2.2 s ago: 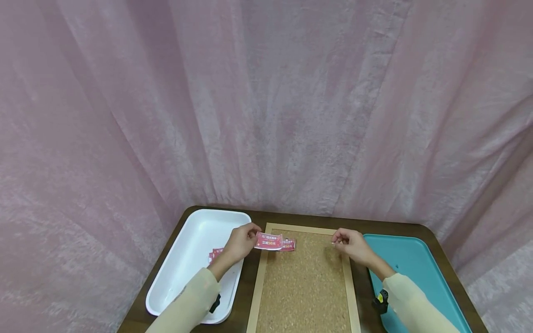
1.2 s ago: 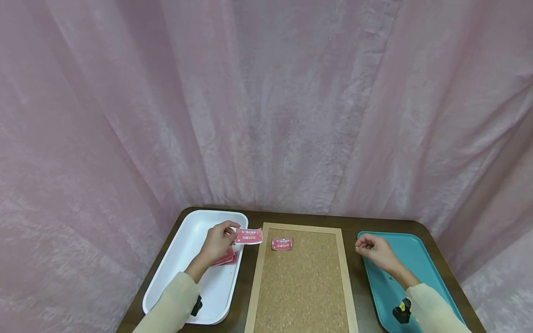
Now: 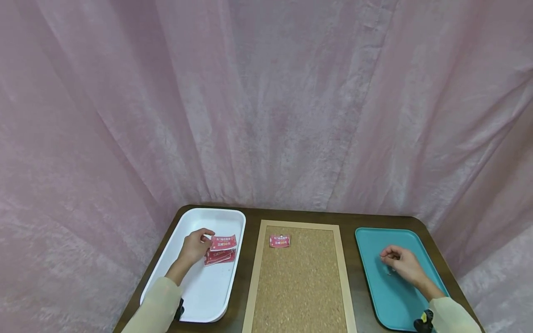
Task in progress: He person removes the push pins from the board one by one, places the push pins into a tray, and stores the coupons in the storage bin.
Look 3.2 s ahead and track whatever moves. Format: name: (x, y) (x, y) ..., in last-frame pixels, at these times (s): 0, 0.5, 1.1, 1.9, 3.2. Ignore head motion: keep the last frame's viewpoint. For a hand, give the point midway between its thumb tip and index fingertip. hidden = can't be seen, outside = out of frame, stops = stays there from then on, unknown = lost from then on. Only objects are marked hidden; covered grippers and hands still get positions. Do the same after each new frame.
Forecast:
pink coupon: (222, 242) (220, 248) (220, 251) stops
left hand: (211, 237) (209, 243) (209, 246) (210, 238) (254, 223)
right hand: (377, 257) (383, 262) (385, 269) (379, 260) (337, 242)

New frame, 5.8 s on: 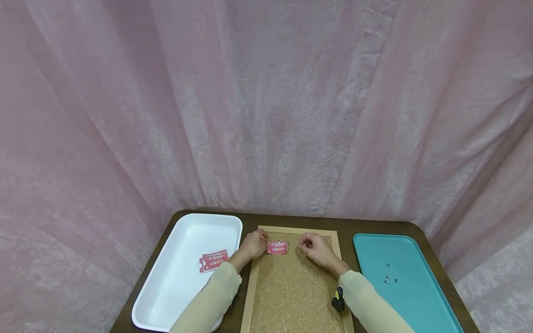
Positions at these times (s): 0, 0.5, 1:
right hand: (296, 246) (289, 244) (283, 242)

